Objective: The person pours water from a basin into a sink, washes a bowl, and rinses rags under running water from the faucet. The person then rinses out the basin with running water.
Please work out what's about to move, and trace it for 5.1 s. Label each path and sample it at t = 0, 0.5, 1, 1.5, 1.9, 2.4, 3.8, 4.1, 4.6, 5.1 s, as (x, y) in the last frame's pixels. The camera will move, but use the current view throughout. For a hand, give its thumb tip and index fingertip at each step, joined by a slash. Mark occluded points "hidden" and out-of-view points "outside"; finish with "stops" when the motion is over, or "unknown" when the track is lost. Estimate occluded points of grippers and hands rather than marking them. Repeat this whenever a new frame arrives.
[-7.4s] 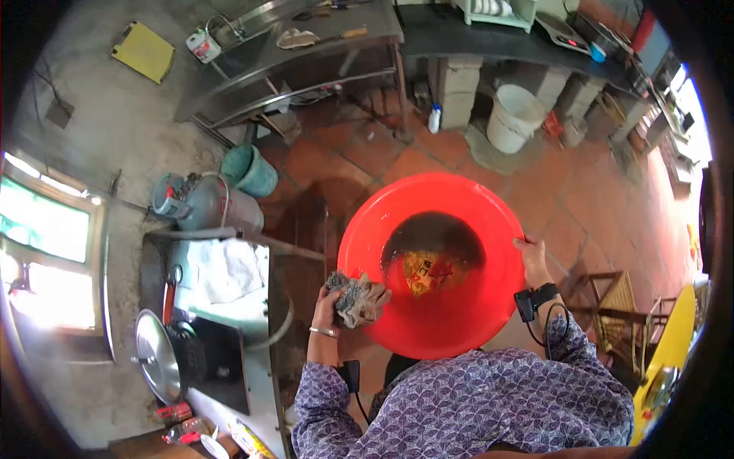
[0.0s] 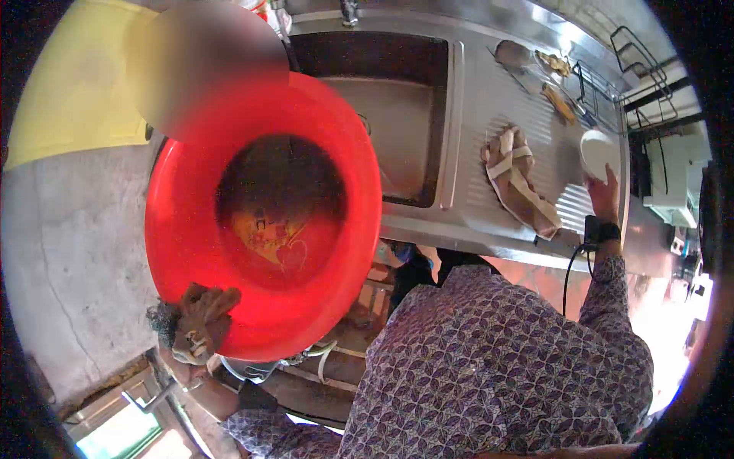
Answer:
red plastic basin: (264, 218) (278, 204) (248, 200) (181, 180) (181, 159) (256, 114) (304, 128) stops
small white bowl: (599, 155) (614, 191) stops
gray-brown rag: (208, 316) (211, 306) (160, 298) (88, 131) (122, 66) (186, 178) (289, 116) (285, 110) (331, 87) (444, 62)
steel scourer and beige cloth bundle: (174, 329) (180, 321) (127, 294) hidden (90, 7) (138, 184) (255, 115) (251, 116) (287, 69) (344, 145)
left hand: (163, 324)/(173, 309) (158, 308)/(180, 287) (95, 305)/(114, 281) unknown
right hand: (605, 165)/(600, 157) (552, 124)/(543, 104) (386, 152)/(400, 103) (316, 220)/(310, 217) (295, 220)/(291, 222) (381, 108)/(379, 97) (390, 93)/(388, 90) (385, 82)/(386, 58) (386, 87)/(370, 66) (476, 47)/(474, 44)

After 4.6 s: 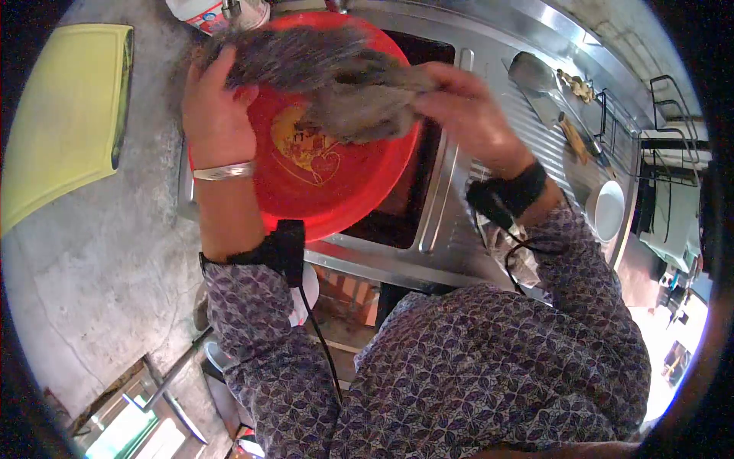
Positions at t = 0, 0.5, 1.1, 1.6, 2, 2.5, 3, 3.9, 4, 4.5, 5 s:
red plastic basin: (304, 132) (304, 132) (304, 132) (304, 132) (304, 132) (302, 131) (299, 136) (259, 192) (222, 206) (142, 202) (132, 235)
gray-brown rag: (361, 103) (470, 72) (473, 86) (462, 82) (465, 123) (450, 115) (434, 133) (445, 205) (417, 214) (378, 128) (334, 145)
steel scourer and beige cloth bundle: (287, 60) (340, 136) (314, 145) (191, 181) (377, 33) (494, 48) stops
left hand: (231, 59)/(230, 42) (333, 114)/(330, 102) (299, 116)/(292, 106) (172, 165)/(176, 154) (303, 43)/(294, 24) (222, 199)/(210, 198) (214, 220)/(204, 210) (115, 252)/(124, 217) (86, 257)/(94, 215) (45, 207)/(27, 169) (64, 307)/(43, 292)
right hand: (423, 109)/(406, 82) (510, 69)/(505, 61) (502, 99)/(504, 89) (492, 102)/(492, 97) (465, 167)/(465, 156) (449, 123)/(446, 114) (429, 121)/(418, 91) (439, 165)/(419, 156) (415, 184)/(400, 173) (392, 146)/(382, 139) (321, 89)/(324, 86)

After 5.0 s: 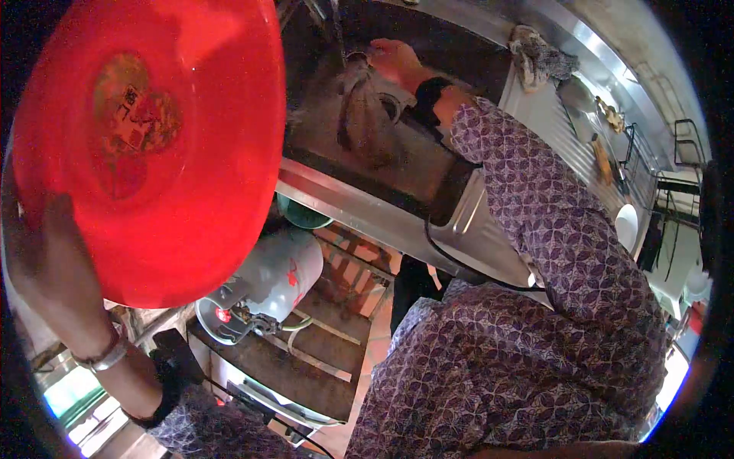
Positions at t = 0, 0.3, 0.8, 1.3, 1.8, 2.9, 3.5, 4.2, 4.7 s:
red plastic basin: (149, 143) (142, 187) (148, 261) (228, 254) (274, 227) (309, 145) stops
gray-brown rag: (367, 115) (352, 130) (343, 134) (343, 134) (343, 134) (391, 130) (386, 126) (359, 126) (350, 123)
left hand: (54, 219)/(36, 199) (66, 277)/(55, 263) (137, 376)/(113, 382) (204, 293)/(180, 287) (259, 229)/(237, 233) (234, 151)/(226, 138) (343, 85)/(340, 80) (354, 100)/(362, 109) (346, 97)/(347, 103)
right hand: (364, 60)/(366, 58) (373, 95)/(368, 85) (395, 118)/(394, 112) (405, 126)/(398, 119) (427, 116)/(423, 109) (403, 88)/(406, 81) (409, 83)/(415, 76) (357, 96)/(359, 98) (354, 93)/(355, 96)

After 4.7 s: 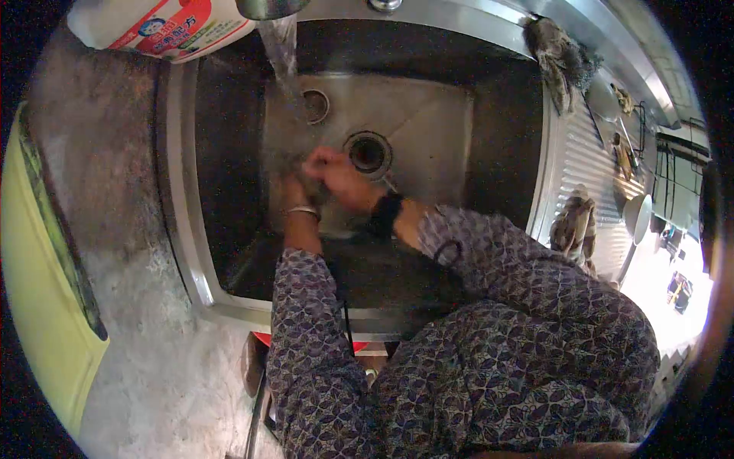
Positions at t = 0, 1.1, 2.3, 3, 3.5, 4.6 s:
gray-brown rag: (310, 178) (307, 155) (335, 155) (326, 159) (318, 173) (302, 172)
round metal sink strainer: (312, 107) (312, 107) (387, 81) (431, 90) stops
left hand: (293, 158)/(295, 159) (270, 156)/(257, 154) (314, 176)/(302, 163) (271, 155)/(263, 149) (306, 152)/(313, 153) (299, 150)/(310, 149)
right hand: (305, 167)/(307, 165) (341, 130)/(333, 115) (388, 102)/(385, 98) (363, 124)/(358, 117) (311, 172)/(309, 162) (309, 166)/(306, 156)

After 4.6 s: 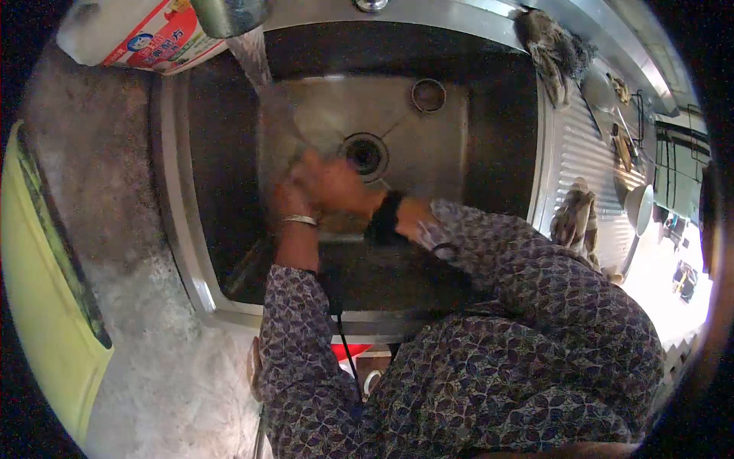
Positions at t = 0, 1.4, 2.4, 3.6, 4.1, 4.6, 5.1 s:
gray-brown rag: (305, 181) (314, 170) (329, 169) (330, 165) (317, 163) (349, 161) (277, 130)
left hand: (300, 160)/(311, 159) (280, 192)/(267, 180) (297, 227)/(295, 211) (302, 164)/(312, 161) (289, 174)/(295, 174) (326, 156)/(325, 151) (267, 114)/(259, 109)
right hand: (311, 176)/(307, 167) (346, 111)/(345, 108) (377, 177)/(371, 169) (342, 135)/(343, 131) (332, 129)/(336, 132) (357, 129)/(358, 127) (304, 131)/(298, 114)

